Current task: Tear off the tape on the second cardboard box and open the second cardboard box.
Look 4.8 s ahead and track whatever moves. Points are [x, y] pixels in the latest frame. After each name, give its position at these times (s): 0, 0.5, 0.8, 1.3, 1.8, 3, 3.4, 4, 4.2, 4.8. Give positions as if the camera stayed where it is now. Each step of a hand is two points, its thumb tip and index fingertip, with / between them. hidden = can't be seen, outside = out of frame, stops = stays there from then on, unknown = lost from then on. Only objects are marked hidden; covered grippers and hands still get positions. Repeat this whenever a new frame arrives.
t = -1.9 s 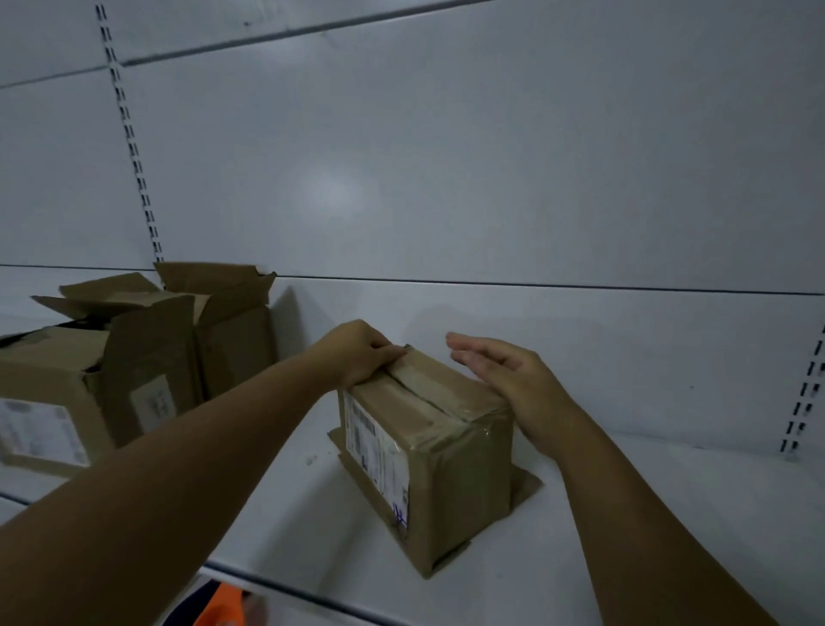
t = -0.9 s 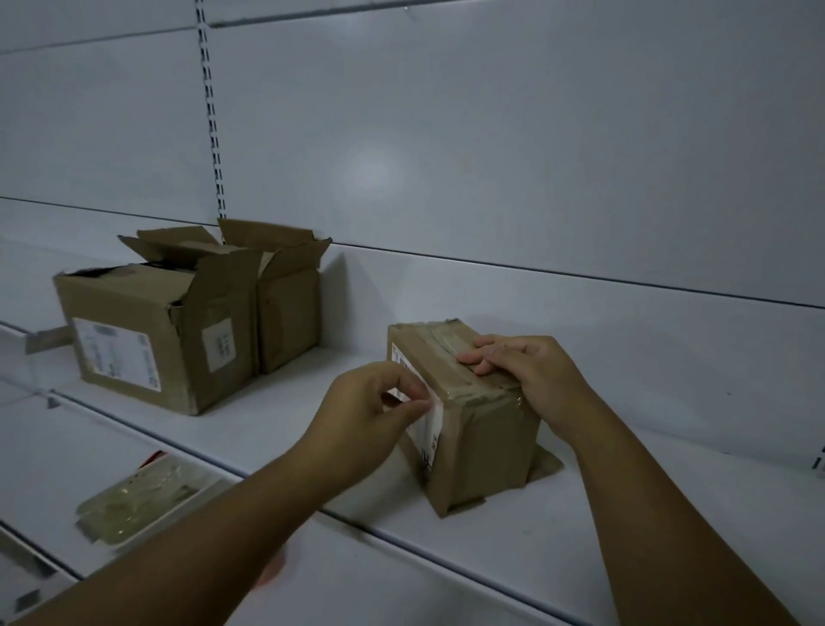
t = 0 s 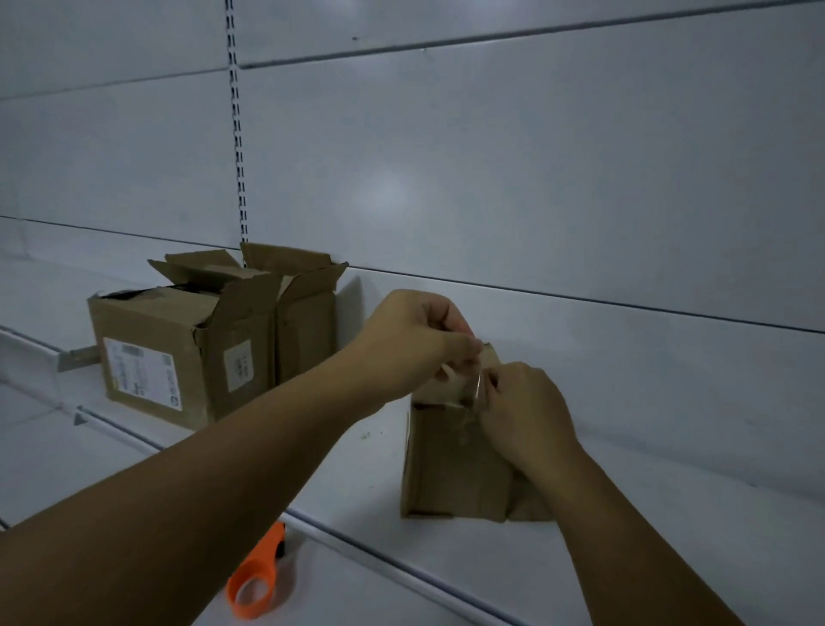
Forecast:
small cardboard box with blue-marked shipping label: [459, 452] [459, 435] [438, 432] [427, 431] [427, 431] [433, 432] [439, 447] [442, 459] [441, 455] [428, 448]
strip of clear packing tape: [474, 377] [467, 377] [432, 385] [427, 384] [432, 387] [444, 396] [450, 378] [458, 391] [462, 385] [450, 372]
left hand: [474, 339]/[472, 350] [462, 339]/[440, 350] [418, 312]/[398, 330] [435, 357]/[444, 351] [448, 363]/[449, 360] [444, 365]/[449, 358] [453, 376]/[452, 344] [449, 381]/[448, 366] [465, 399]/[459, 393] [435, 376]/[472, 361]
right hand: [470, 359]/[480, 394] [519, 385]/[489, 357] [474, 430]/[451, 377] [431, 451]/[432, 392] [443, 436]/[454, 422] [454, 431]/[474, 451] [426, 388]/[435, 413] [447, 345]/[435, 365] [459, 329]/[465, 341] [435, 446]/[450, 397]

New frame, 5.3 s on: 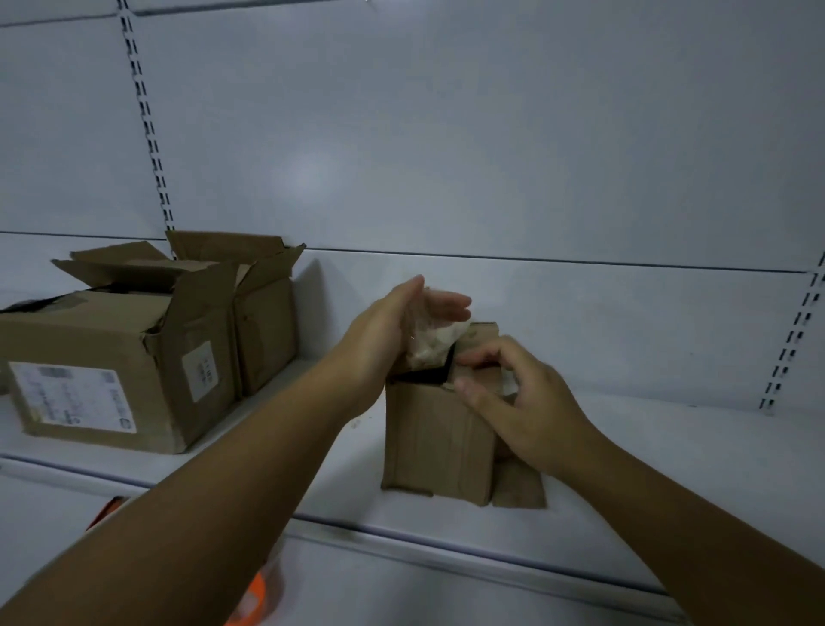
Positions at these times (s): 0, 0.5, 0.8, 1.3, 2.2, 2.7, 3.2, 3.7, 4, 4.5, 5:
small cardboard box with blue-marked shipping label: [445, 423] [442, 423] [445, 420] [462, 405] [433, 418] [434, 421] [421, 379] stops
strip of clear packing tape: [436, 338] [428, 348] [442, 328] [482, 317] [514, 368] [622, 431] [706, 410] outside outside outside outside
left hand: [424, 278]/[471, 305] [439, 364]/[428, 319] [427, 391]/[417, 355] [463, 414]/[454, 351] [494, 332]/[489, 335] [495, 336]/[485, 330] [749, 434]/[770, 358] outside outside outside outside
right hand: [449, 381]/[458, 354] [419, 387]/[426, 379] [421, 342]/[429, 366] [499, 289]/[476, 311] [510, 350]/[507, 391] [609, 404]/[621, 437] [738, 401]/[703, 405] outside outside outside outside

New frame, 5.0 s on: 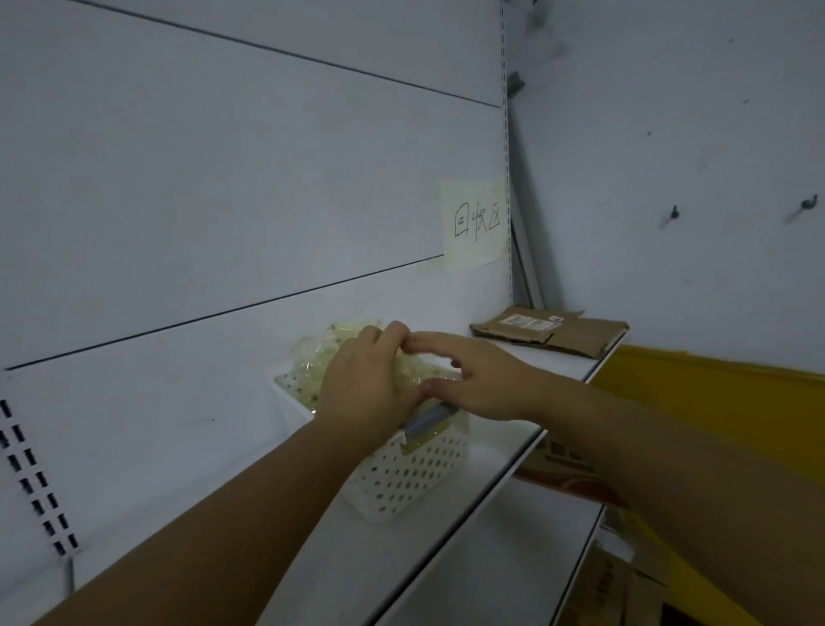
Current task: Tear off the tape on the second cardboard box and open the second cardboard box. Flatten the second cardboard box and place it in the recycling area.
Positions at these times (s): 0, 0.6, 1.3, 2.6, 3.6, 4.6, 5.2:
strip of clear packing tape: [415, 370] [383, 376] hidden hidden hidden hidden hidden
left hand: [437, 373]/[411, 345] [348, 379]/[350, 346] outside unknown
right hand: [417, 379]/[398, 344] [410, 386]/[409, 344] outside unknown

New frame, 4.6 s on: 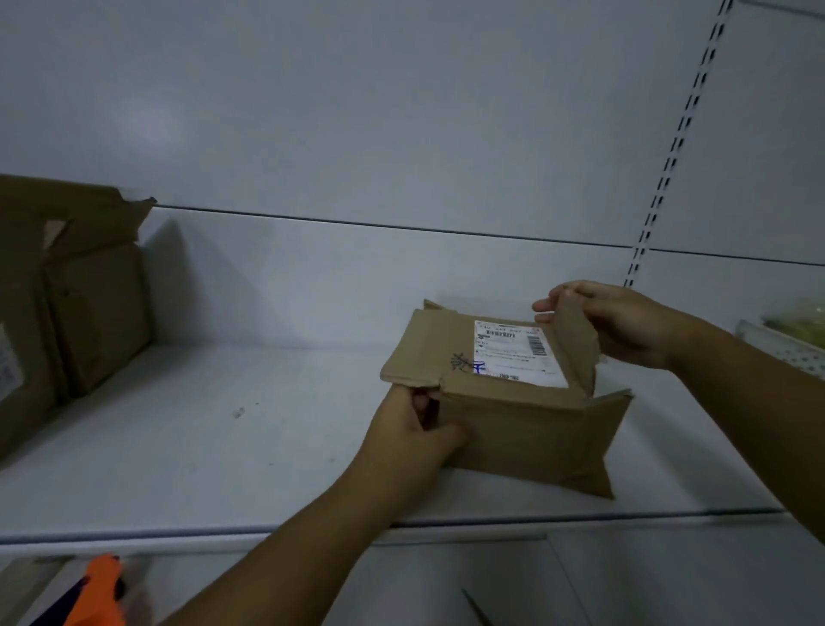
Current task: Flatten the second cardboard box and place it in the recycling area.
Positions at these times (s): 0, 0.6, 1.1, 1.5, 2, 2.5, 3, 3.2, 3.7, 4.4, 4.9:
small cardboard box with blue-marked shipping label: [509, 394] [464, 407] [415, 426] [425, 426] [439, 411] outside outside outside outside outside outside
left hand: [467, 426]/[460, 379] [360, 381]/[350, 363] [382, 415]/[369, 379] [401, 415]/[370, 366] [386, 382]/[337, 329] outside outside outside outside outside outside
right hand: [560, 296]/[540, 300] [537, 297]/[539, 318] [481, 374]/[457, 425] [483, 398]/[513, 372] [528, 378]/[531, 373] outside outside outside outside outside outside

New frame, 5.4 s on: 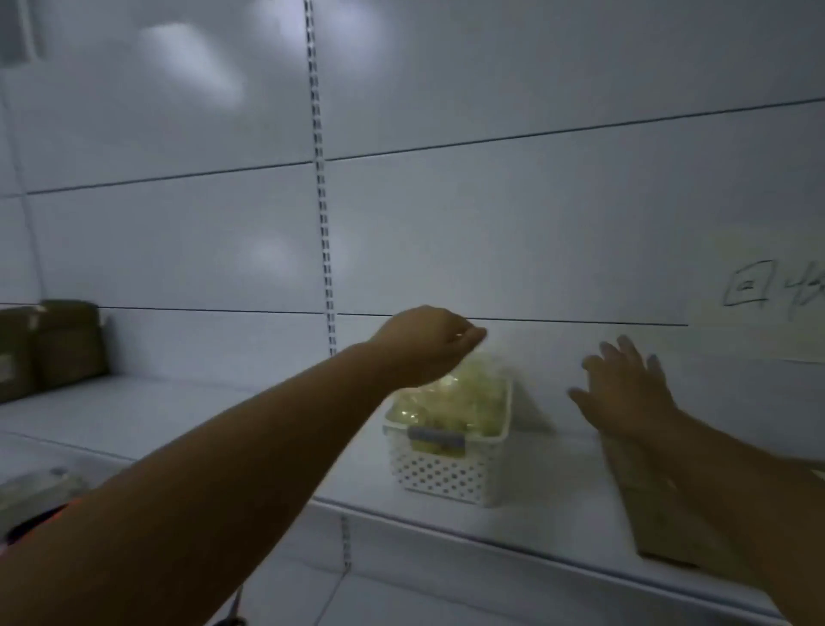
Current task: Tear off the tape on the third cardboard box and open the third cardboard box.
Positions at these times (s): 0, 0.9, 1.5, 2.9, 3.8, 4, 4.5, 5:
larger cardboard box with two white labels: [15, 355] [15, 355] [15, 355] [86, 341] [223, 397] [233, 401] [220, 394] [227, 392]
left hand: [484, 322]/[472, 332] outside outside outside [179, 333]/[186, 333] [158, 326]/[176, 321] [149, 324]/[175, 339] [150, 331]/[175, 340]
right hand: [567, 381]/[584, 356] outside outside [95, 324]/[98, 342] [214, 337]/[213, 338] [157, 337]/[181, 327] [170, 373]/[162, 351] [175, 356]/[164, 345]

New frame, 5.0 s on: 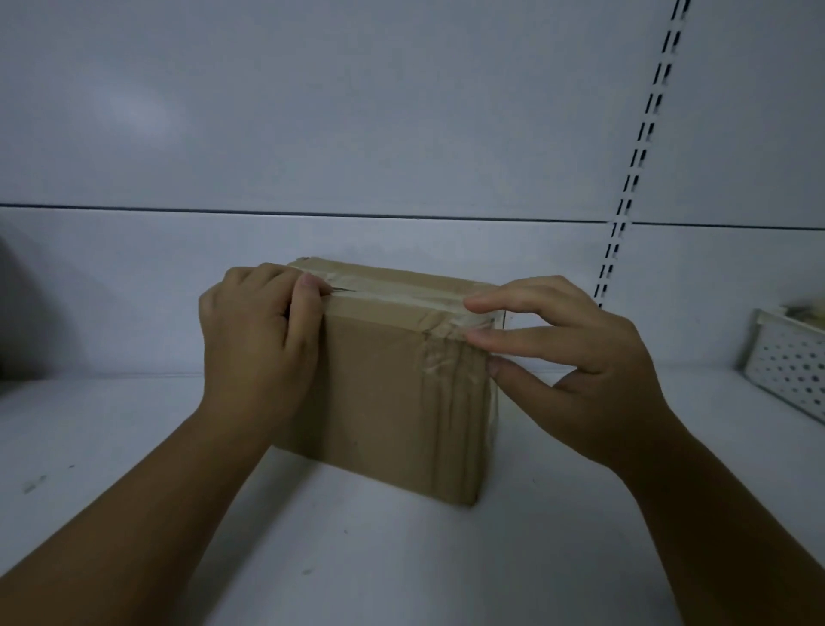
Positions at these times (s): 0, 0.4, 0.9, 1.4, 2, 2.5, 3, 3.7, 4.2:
larger cardboard box with two white labels: [387, 381] [393, 387] [412, 388] [395, 370] [369, 427] [435, 412] [454, 404] [427, 411] [363, 408]
strip of clear packing tape: [419, 303] [436, 312] [455, 305] [478, 292] [381, 339] [381, 339] [360, 341] [345, 319] [344, 306]
left hand: [297, 273]/[326, 292] [300, 276]/[328, 292] [307, 273]/[341, 296] [529, 370]/[497, 281] [268, 426]/[350, 362] [304, 384]/[288, 400] [362, 393]/[370, 405] [313, 273]/[309, 292] [339, 257]/[330, 274]
right hand: [480, 344]/[469, 319] [489, 356]/[476, 356] [504, 308]/[510, 314] [548, 277]/[525, 276] [580, 317]/[563, 271] [431, 396]/[412, 321] [399, 396]/[401, 306] [427, 376]/[426, 356] [364, 390]/[394, 322]

